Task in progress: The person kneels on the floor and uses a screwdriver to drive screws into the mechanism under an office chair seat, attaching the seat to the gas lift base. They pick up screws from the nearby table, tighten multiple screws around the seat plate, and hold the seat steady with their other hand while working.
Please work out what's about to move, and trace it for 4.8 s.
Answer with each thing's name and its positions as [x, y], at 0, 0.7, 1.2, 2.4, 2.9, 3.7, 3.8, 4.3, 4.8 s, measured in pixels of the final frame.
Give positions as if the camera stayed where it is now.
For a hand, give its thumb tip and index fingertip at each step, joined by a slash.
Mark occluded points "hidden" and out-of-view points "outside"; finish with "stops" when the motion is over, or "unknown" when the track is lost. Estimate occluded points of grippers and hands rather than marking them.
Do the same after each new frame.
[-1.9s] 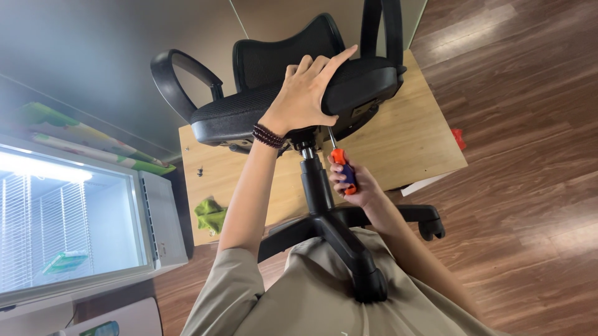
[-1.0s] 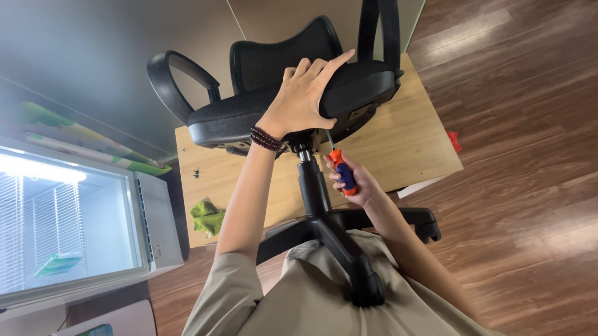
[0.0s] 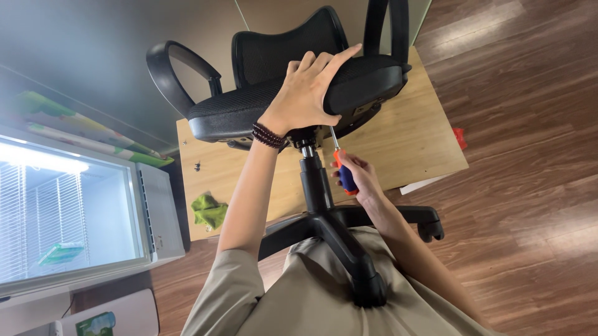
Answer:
orange and blue screwdriver: [342, 165] [341, 166] [341, 166] [345, 162] [346, 161] [346, 162] [349, 151] [288, 180] [288, 155]
left hand: [336, 120]/[355, 48] [337, 121]/[356, 50] [336, 120]/[354, 49] [333, 117]/[332, 56] [333, 117]/[336, 59] [338, 118]/[331, 63] [340, 119]/[329, 63] [325, 130]/[326, 106] [263, 136]/[256, 108]
right hand: [342, 153]/[338, 157] [343, 155]/[337, 160] [339, 154]/[336, 159] [335, 152]/[339, 154] [347, 144]/[334, 157] [338, 148]/[337, 162] [339, 150]/[345, 163] [283, 186]/[293, 176] [281, 165]/[284, 150]

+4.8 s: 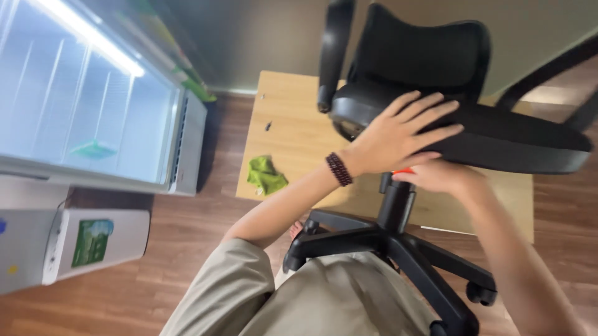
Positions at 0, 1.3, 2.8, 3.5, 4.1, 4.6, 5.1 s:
orange and blue screwdriver: [404, 173] [411, 166] [380, 193] [376, 195] [378, 192] stops
black office chair: [430, 145] [443, 147] stops
left hand: [433, 157]/[457, 129] [278, 128]/[279, 124] [388, 152]/[389, 151] stops
right hand: [395, 179]/[399, 163] [407, 169]/[420, 171] [382, 185]/[379, 192] [379, 186]/[372, 190] [381, 183]/[372, 187] stops

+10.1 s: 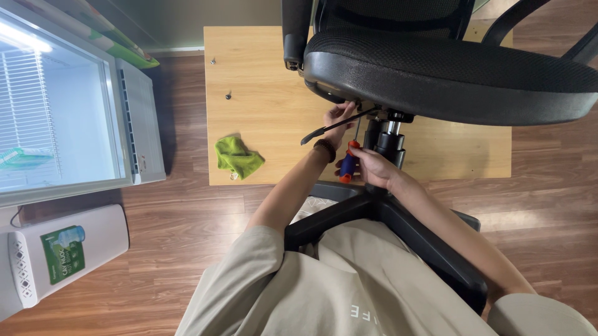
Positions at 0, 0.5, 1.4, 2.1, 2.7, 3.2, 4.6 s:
orange and blue screwdriver: [352, 153] [349, 153] [349, 155] [344, 143] stops
left hand: [353, 103]/[352, 106] [355, 104]/[356, 106] [354, 105]/[352, 106] [346, 104]/[350, 110] [343, 124]/[349, 130] [349, 98]/[355, 106] [350, 97]/[356, 97]
right hand: [352, 145]/[343, 153] [349, 144]/[341, 151] [349, 147]/[342, 152] [342, 134]/[337, 142] [344, 129]/[341, 135] [344, 135]/[348, 136] [343, 131]/[348, 136]

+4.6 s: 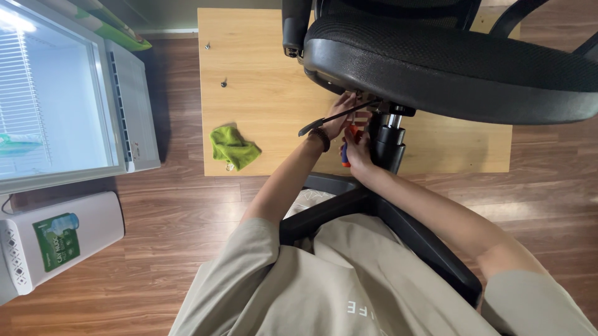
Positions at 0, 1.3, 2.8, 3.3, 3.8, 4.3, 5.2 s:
orange and blue screwdriver: [349, 140] [348, 141] [366, 169] [493, 98] [479, 84] [479, 87] [480, 90]
right hand: [346, 128]/[351, 133] [355, 125]/[348, 130] [350, 161]/[354, 160] [457, 130]/[489, 50] [459, 120]/[458, 56] [459, 121]/[466, 52] [460, 124]/[469, 53]

